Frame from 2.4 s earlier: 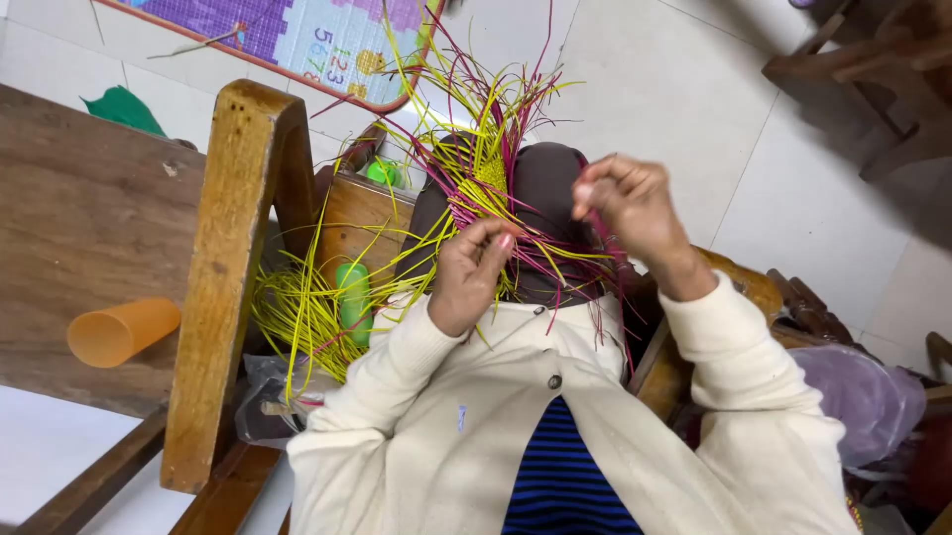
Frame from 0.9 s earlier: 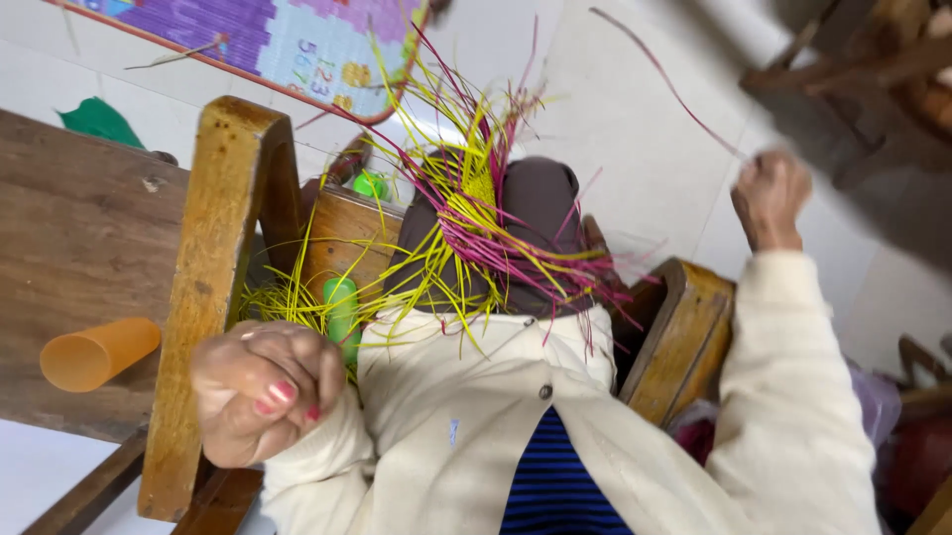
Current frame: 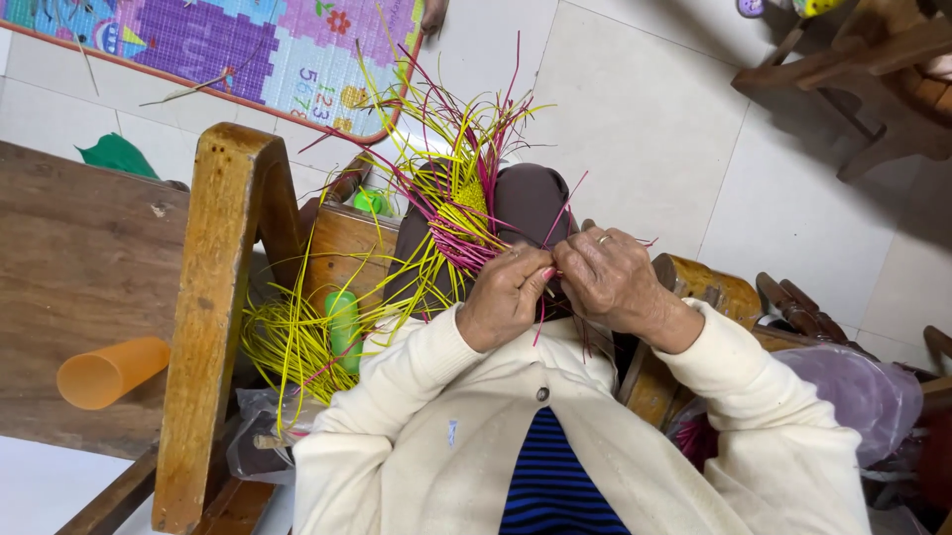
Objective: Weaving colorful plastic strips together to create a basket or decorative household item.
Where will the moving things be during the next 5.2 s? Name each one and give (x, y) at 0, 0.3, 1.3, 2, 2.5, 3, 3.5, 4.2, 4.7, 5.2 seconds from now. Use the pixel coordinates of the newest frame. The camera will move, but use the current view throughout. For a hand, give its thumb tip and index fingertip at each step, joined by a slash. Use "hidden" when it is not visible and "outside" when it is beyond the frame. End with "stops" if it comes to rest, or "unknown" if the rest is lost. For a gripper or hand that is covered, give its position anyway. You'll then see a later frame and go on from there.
pink plastic strip: (552, 272) (572, 264) (583, 226) (646, 221) (523, 235) (457, 260) (476, 247) (496, 223) (495, 199) (489, 213)
left hand: (547, 268)/(559, 266) (546, 280)/(563, 282) (453, 251)/(471, 246) (451, 253)/(464, 252) (468, 247)/(478, 253) (456, 250)/(463, 257) (459, 257)/(469, 263) (464, 268)/(471, 272) (446, 254)/(452, 256) (438, 259)/(444, 264)
right hand: (564, 258)/(556, 253) (595, 205)/(596, 204) (645, 204)/(636, 213) (858, 186)/(806, 207) (547, 213)/(537, 225) (462, 246)/(467, 258) (486, 226)/(482, 232) (523, 151)/(518, 159) (544, 146)/(543, 150) (540, 155)/(539, 164)

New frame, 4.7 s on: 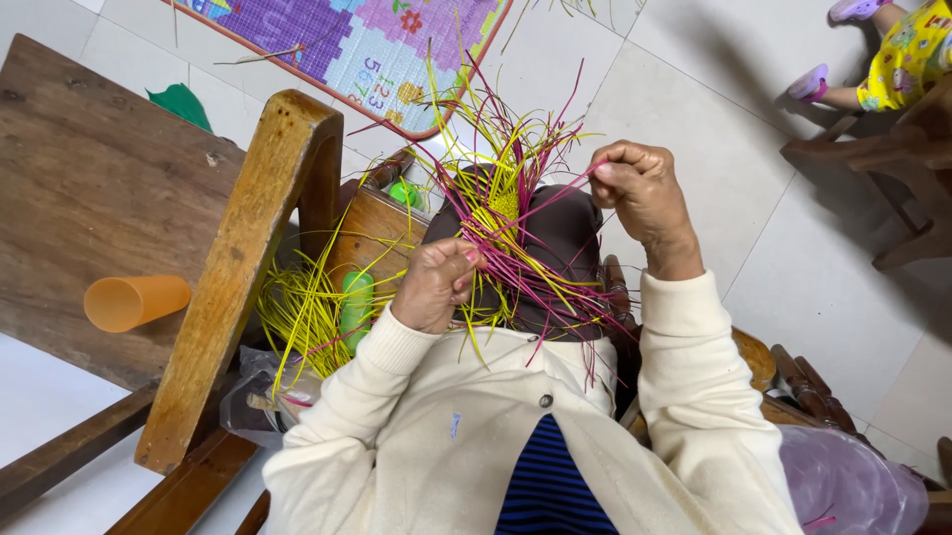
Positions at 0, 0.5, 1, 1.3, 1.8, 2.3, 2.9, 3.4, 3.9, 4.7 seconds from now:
pink plastic strip: (538, 208) (529, 220) (523, 223) (523, 228) (504, 261) (506, 258) (420, 241) hidden hidden hidden
left hand: (479, 252)/(485, 254) (471, 255)/(475, 261) (461, 268)/(466, 273) (450, 268)/(459, 268) (493, 262)/(504, 244) (489, 266)/(503, 274) (392, 271)/(398, 261) (326, 271)/(332, 269) (344, 243)/(352, 236) (393, 274)/(399, 273)
right hand: (596, 167)/(594, 171) (590, 175)/(587, 184) (582, 198)/(578, 192) (578, 204)/(576, 190) (512, 266)/(508, 256) (519, 249)/(516, 238) (549, 201)/(555, 185) (542, 209)/(547, 193) (542, 211)/(546, 196) (532, 215)/(536, 201)

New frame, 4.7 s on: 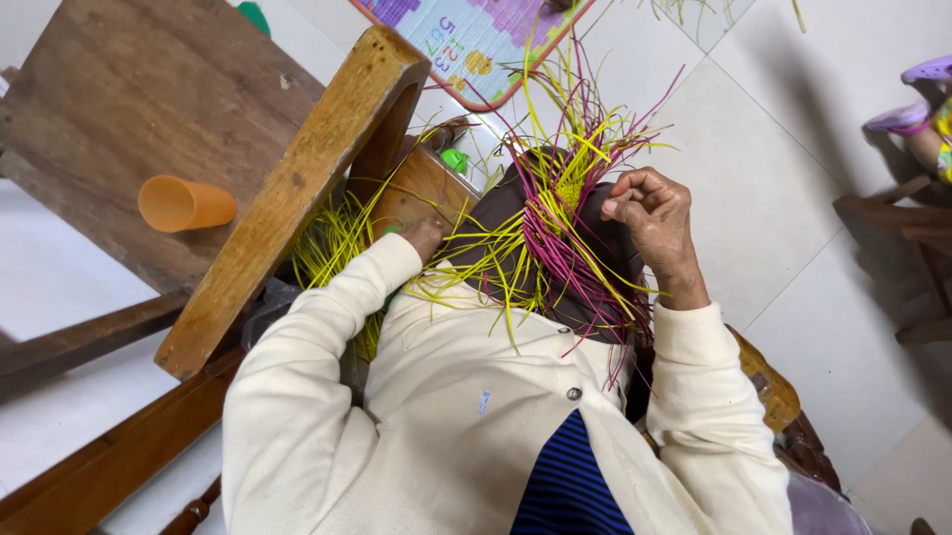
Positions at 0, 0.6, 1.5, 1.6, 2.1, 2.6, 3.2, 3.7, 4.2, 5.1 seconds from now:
pink plastic strip: hidden hidden hidden hidden outside (660, 316) (637, 222) (387, 137) (286, 137) (184, 136)
left hand: (433, 238)/(438, 238) (439, 255)/(446, 226) (583, 361)/(600, 339) (582, 361)/(599, 340) (589, 354)/(600, 334) (642, 370)/(674, 329) (596, 261)/(603, 277) (336, 150)/(373, 152) unknown
right hand: (605, 206)/(612, 193) (745, 272)/(751, 262) outside outside outside (669, 318)/(667, 297) (693, 167)/(700, 147) (676, 164)/(672, 149) (641, 199)/(638, 191) (591, 213)/(604, 187)

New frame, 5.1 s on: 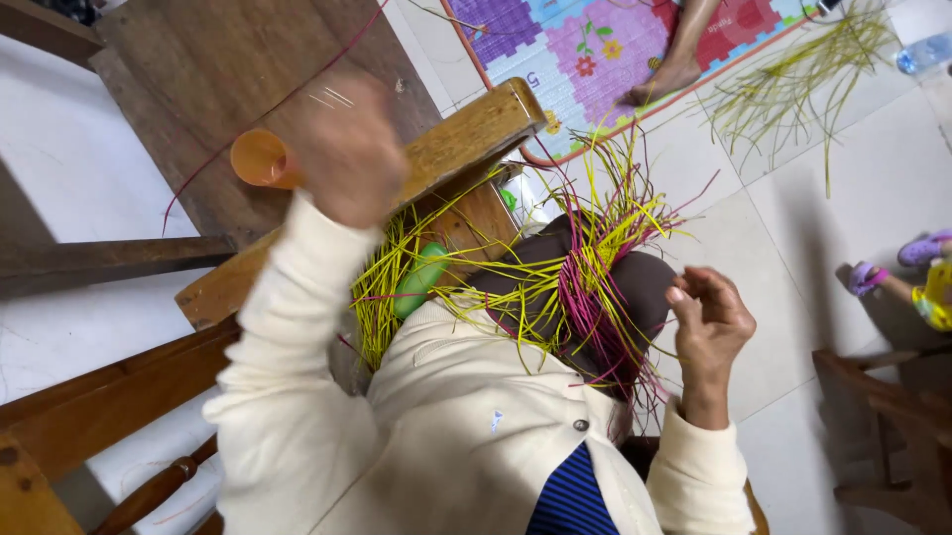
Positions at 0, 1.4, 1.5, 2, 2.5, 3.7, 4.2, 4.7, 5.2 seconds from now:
pink plastic strip: hidden (577, 288) (581, 288) (615, 302) (632, 262) (603, 223) (640, 203) (644, 245) (679, 206)
left hand: (356, 123)/(358, 100) (560, 287)/(565, 287) (561, 288)/(566, 289) (563, 313)/(584, 320) (461, 275)/(482, 262) (612, 230)/(617, 232) (549, 189)/(561, 192) (655, 257)/(665, 251) (616, 262)/(626, 270)
right hand: (667, 292)/(685, 274) (594, 295)/(587, 289) (594, 299)/(586, 293) (660, 266)/(662, 266) (780, 268)/(780, 265) (643, 274)/(643, 267) (724, 256)/(728, 244) (649, 267)/(641, 260) (690, 258)/(692, 253)

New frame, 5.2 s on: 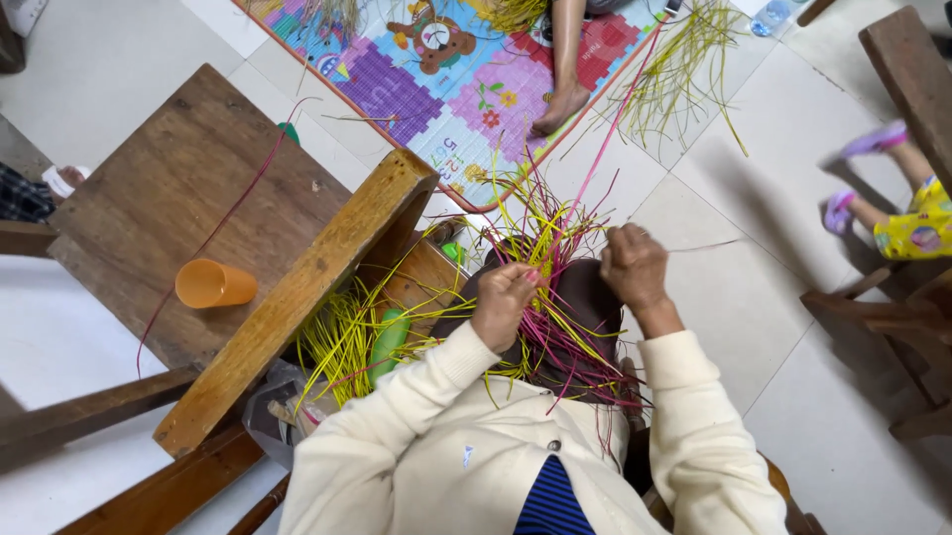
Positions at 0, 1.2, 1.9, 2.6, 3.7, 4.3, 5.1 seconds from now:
pink plastic strip: (573, 208) (610, 262) (529, 255) (514, 304) (220, 153) (219, 212) (219, 212)
left hand: (533, 273)/(544, 277) (512, 303)/(515, 310) (431, 291)/(443, 282) (514, 307)/(520, 310) (155, 180)/(163, 177) (139, 265)/(82, 267) (508, 328)/(511, 331)
right hand: (609, 249)/(607, 244) (574, 263)/(563, 265) (636, 224)/(624, 235) (515, 313)/(513, 293) (550, 292)/(544, 291) (546, 295)/(541, 295) (526, 319)/(519, 318)

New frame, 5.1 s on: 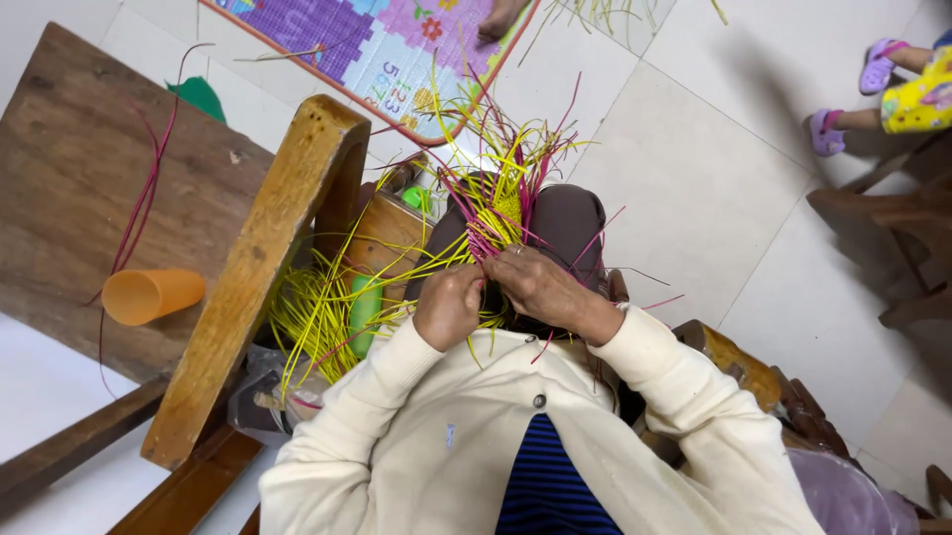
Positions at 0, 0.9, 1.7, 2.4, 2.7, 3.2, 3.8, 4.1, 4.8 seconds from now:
yellow and pink woven piece with loose ends: (506, 211) (506, 211) (506, 211) (502, 212) (498, 209) stops
pink plastic strip: (483, 263) (517, 205) (525, 185) (466, 216) (474, 216) (480, 206) (476, 163) (485, 139) (482, 154)
left hand: (480, 282)/(484, 284) (499, 213)/(501, 209) (487, 183)/(501, 190) (466, 217)/(463, 217) (476, 211)/(464, 208) (487, 205)/(486, 210) (486, 207)/(481, 210) (484, 208)/(484, 208) (488, 199)/(485, 208)
right hand: (494, 274)/(487, 273) (538, 206)/(537, 200) (550, 201)/(550, 192) (554, 190)/(539, 204) (498, 231)/(502, 231) (496, 228)/(493, 230) (499, 198)/(489, 202) (496, 188)/(493, 187) (496, 199)/(501, 200)

